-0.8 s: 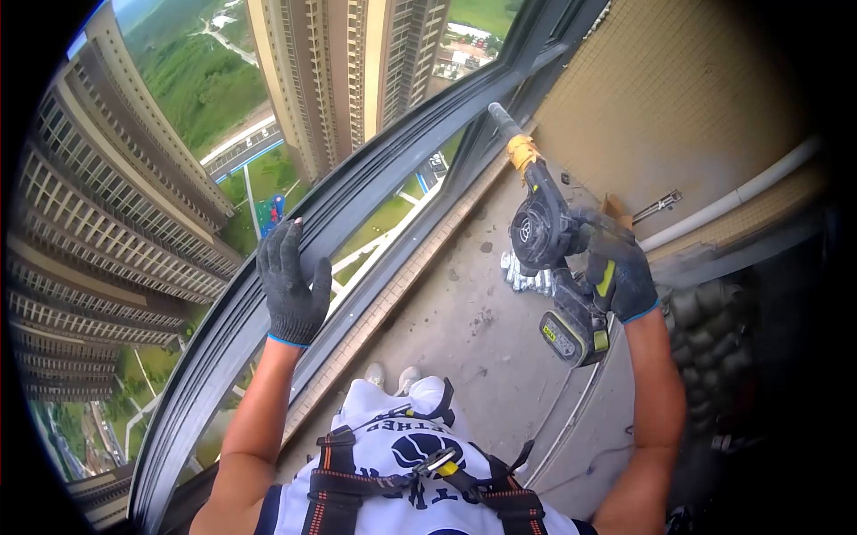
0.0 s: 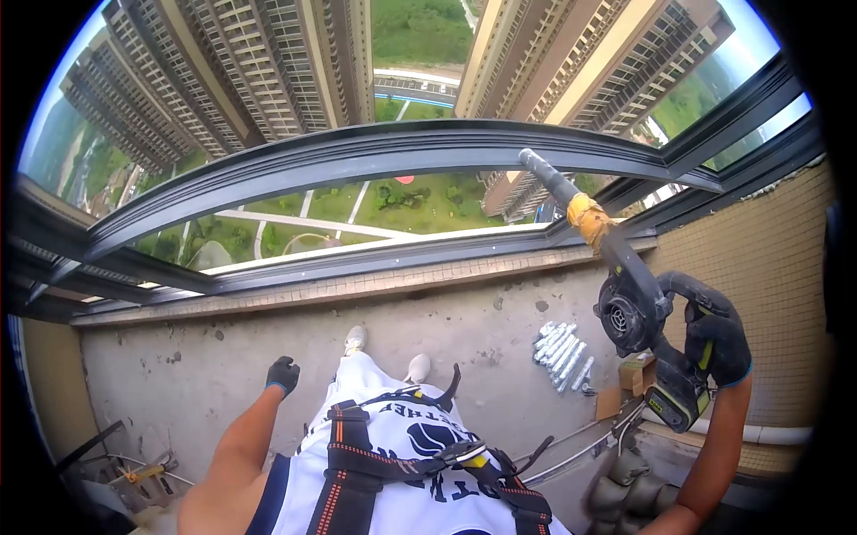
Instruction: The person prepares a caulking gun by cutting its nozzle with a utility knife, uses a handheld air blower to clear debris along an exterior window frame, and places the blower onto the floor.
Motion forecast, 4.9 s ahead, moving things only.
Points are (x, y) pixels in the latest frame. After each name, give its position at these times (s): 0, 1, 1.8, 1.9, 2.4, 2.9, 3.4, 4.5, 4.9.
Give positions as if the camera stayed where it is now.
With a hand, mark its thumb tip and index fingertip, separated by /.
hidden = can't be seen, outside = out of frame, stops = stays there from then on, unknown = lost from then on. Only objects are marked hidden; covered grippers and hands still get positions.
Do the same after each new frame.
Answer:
cordless air blower with yellow-taped nozzle: (635, 305) (132, 248) (491, 307) (564, 307) (680, 272) (712, 232) (717, 221) (615, 259) (650, 249)
left hand: (295, 364)/(291, 358) (282, 419)/(282, 420) (220, 229)/(208, 208) (289, 178)/(284, 149) (496, 145)/(489, 111) (578, 153)/(577, 120) (628, 172)/(636, 140) (630, 169)/(635, 139) (606, 161)/(615, 133)
right hand: (700, 326)/(676, 283) (148, 226)/(144, 223) (540, 358)/(533, 308) (604, 353)/(597, 311) (702, 301)/(696, 284) (728, 250)/(725, 241) (726, 235)/(724, 228) (624, 257)/(618, 259) (658, 248)/(654, 250)

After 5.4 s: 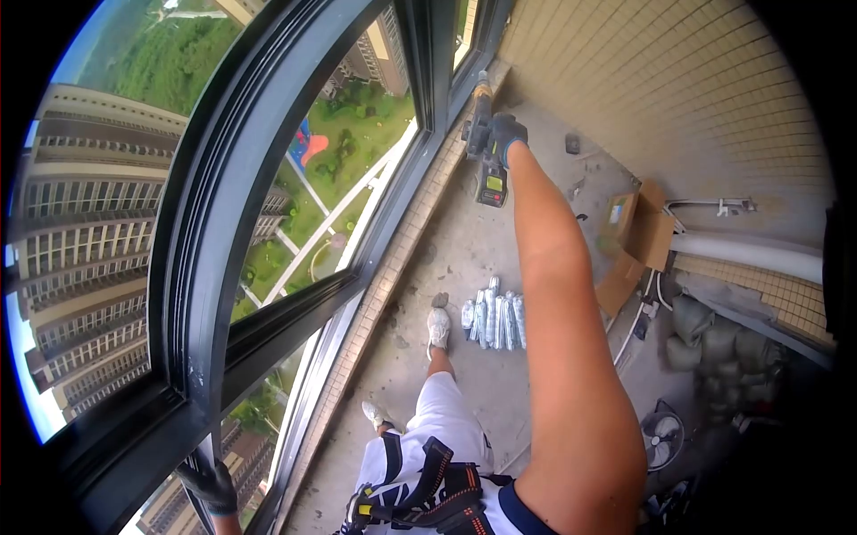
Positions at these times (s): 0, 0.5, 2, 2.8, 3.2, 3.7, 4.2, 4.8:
cordless air blower with yellow-taped nozzle: (481, 131) (478, 138) (416, 340) (488, 516) (551, 505) (620, 473) (624, 396) (606, 351)
left hand: (211, 461)/(172, 451) (214, 460)/(171, 451) (215, 452)/(167, 438) (429, 510)/(444, 507) (519, 501)/(532, 489) (619, 465)/(619, 463) (642, 413)/(650, 405) (615, 422)/(619, 413)
right hand: (494, 117)/(490, 127) (495, 119)/(491, 128) (427, 350)/(428, 336) (501, 524)/(499, 515) (560, 523)/(560, 518) (610, 493)/(619, 483) (617, 417)/(617, 412) (604, 365)/(604, 361)

